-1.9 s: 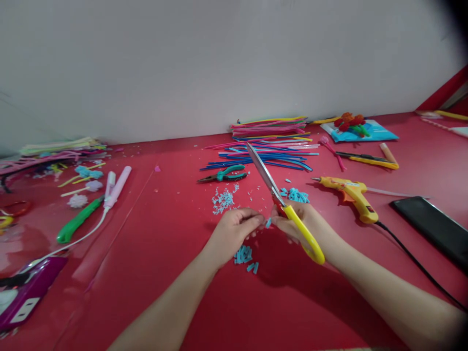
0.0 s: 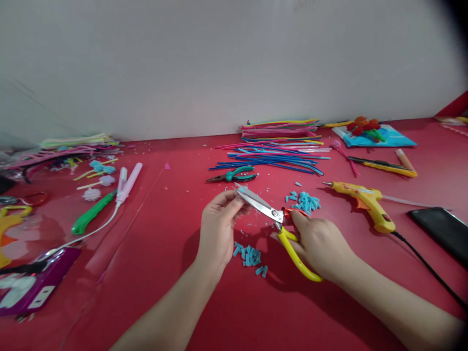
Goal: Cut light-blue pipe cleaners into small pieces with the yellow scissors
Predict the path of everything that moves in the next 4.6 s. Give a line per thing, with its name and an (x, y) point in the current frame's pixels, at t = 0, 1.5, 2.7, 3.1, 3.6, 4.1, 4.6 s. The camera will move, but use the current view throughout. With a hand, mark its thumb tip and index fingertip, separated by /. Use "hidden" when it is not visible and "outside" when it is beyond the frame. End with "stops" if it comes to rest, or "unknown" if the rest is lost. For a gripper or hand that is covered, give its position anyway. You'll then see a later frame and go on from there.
small light-blue pipe cleaner piece: (241, 192) (244, 192) (268, 210) (243, 192) stops
left hand: (244, 200)/(244, 196) (246, 200)/(248, 198) (269, 218)/(270, 218) (245, 203)/(247, 200) stops

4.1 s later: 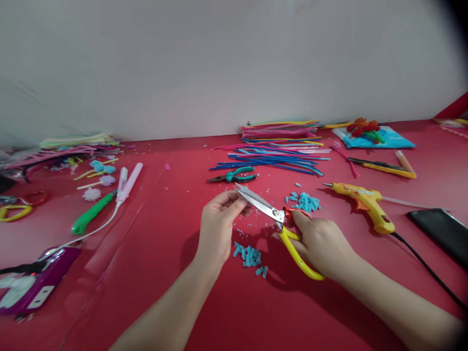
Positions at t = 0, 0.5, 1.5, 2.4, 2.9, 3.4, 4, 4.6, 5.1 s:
yellow-handled scissors: (282, 223) (284, 220) (287, 220) (282, 224) (283, 225) (283, 225) (287, 216) (299, 207) (294, 211)
small light-blue pipe cleaner piece: (242, 192) (245, 193) (261, 205) (243, 191) (242, 191) (241, 191) (252, 196) (283, 228) (278, 226)
left hand: (246, 201)/(248, 197) (249, 202)/(250, 199) (264, 211)/(265, 214) (246, 202)/(246, 198) (245, 200)/(246, 196) (245, 200)/(246, 197) (255, 205)/(257, 203) (279, 222)/(283, 235) (283, 232)/(281, 231)

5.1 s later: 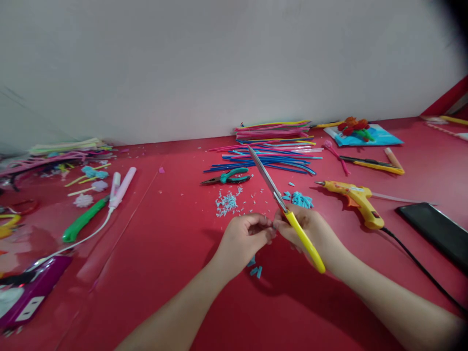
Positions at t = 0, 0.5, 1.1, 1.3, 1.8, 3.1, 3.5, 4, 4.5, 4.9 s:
yellow-handled scissors: (286, 211) (283, 217) (274, 225) (275, 225) (275, 225) (288, 202) (296, 196) (307, 187) (288, 207) (286, 209)
small light-blue pipe cleaner piece: (271, 226) (245, 199) (235, 194) (234, 194) (235, 194) (267, 218) (280, 211) hidden hidden hidden
small light-blue pipe cleaner piece: (260, 272) (260, 272) (260, 272) (260, 272) (260, 272) (260, 272) (260, 272) (260, 272) (262, 256) (265, 244)
left hand: (276, 232)/(274, 231) (247, 206)/(246, 205) (237, 203)/(238, 203) (237, 202)/(240, 200) (237, 202)/(238, 200) (263, 224)/(267, 225) (259, 221)/(261, 227) (249, 214)/(243, 224) (258, 270)/(259, 267) (258, 268)/(262, 273)
right hand: (277, 225)/(282, 229) (278, 230)/(290, 226) (275, 237)/(286, 232) (274, 236)/(286, 232) (275, 236)/(288, 234) (279, 219)/(286, 223) (289, 213)/(293, 215) (301, 203)/(304, 207) (289, 222)/(290, 222) (289, 222)/(293, 224)

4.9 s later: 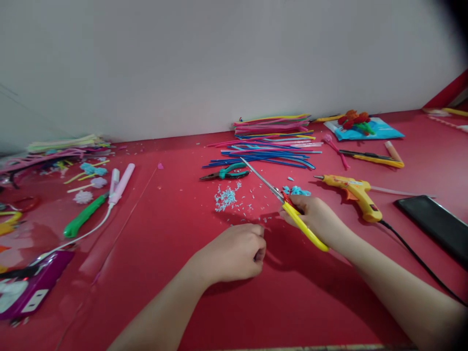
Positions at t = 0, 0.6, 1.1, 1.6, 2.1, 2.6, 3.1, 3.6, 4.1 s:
yellow-handled scissors: (284, 203) (274, 215) (278, 214) (281, 210) (280, 209) (273, 218) (277, 216) stops
small light-blue pipe cleaner piece: (263, 237) (266, 219) (271, 220) (267, 214) (262, 208) (242, 196) (233, 189) stops
left hand: (256, 260)/(261, 266) (267, 220)/(267, 222) (265, 226)/(268, 223) (261, 225)/(266, 228) (260, 213)/(260, 213) (248, 204)/(249, 206) (236, 196)/(239, 197) stops
right hand: (287, 216)/(291, 218) (267, 230)/(272, 232) (274, 226)/(281, 228) (276, 224)/(280, 225) (277, 223)/(285, 224) (274, 229)/(283, 227) (278, 226)/(290, 220) (279, 228)/(292, 223) (278, 230)/(292, 225)

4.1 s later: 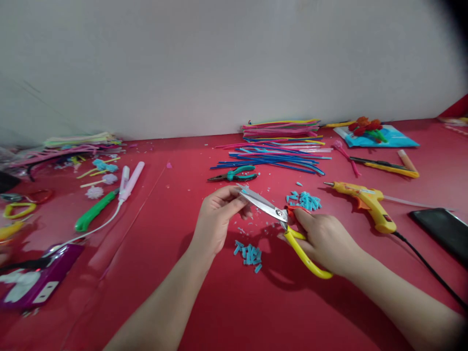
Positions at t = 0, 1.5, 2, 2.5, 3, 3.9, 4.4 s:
small light-blue pipe cleaner piece: (245, 191) hidden hidden (256, 197) (244, 190) stops
left hand: (247, 199)/(248, 200) (273, 233)/(276, 236) (271, 229)/(276, 230) (256, 202)/(256, 203) (245, 199)/(246, 199) (246, 199)/(247, 197) (248, 198)/(250, 197)

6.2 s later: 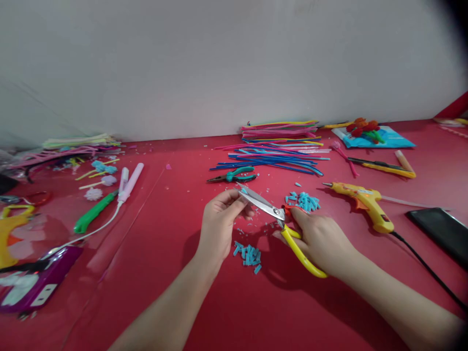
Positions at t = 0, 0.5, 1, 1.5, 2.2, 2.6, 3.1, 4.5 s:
yellow-handled scissors: (283, 222) (283, 222) (284, 222) (302, 203) (303, 203) (284, 213) (279, 223) (278, 223)
small light-blue pipe cleaner piece: (244, 192) (243, 192) (245, 192) (280, 220) (272, 210) (262, 202) (238, 187) (237, 187)
left hand: (248, 201)/(249, 200) (247, 201)/(248, 199) (246, 199)/(250, 197) (280, 224)/(284, 230) (271, 216)/(272, 218) (260, 208)/(261, 208) (241, 199)/(242, 196) (240, 198)/(241, 195)
right hand: (282, 232)/(295, 228) (282, 232)/(298, 230) (285, 232)/(301, 232) (286, 218)/(285, 218) (288, 216)/(302, 221) (284, 226)/(295, 229) (281, 235)/(294, 230) (279, 236)/(292, 231)

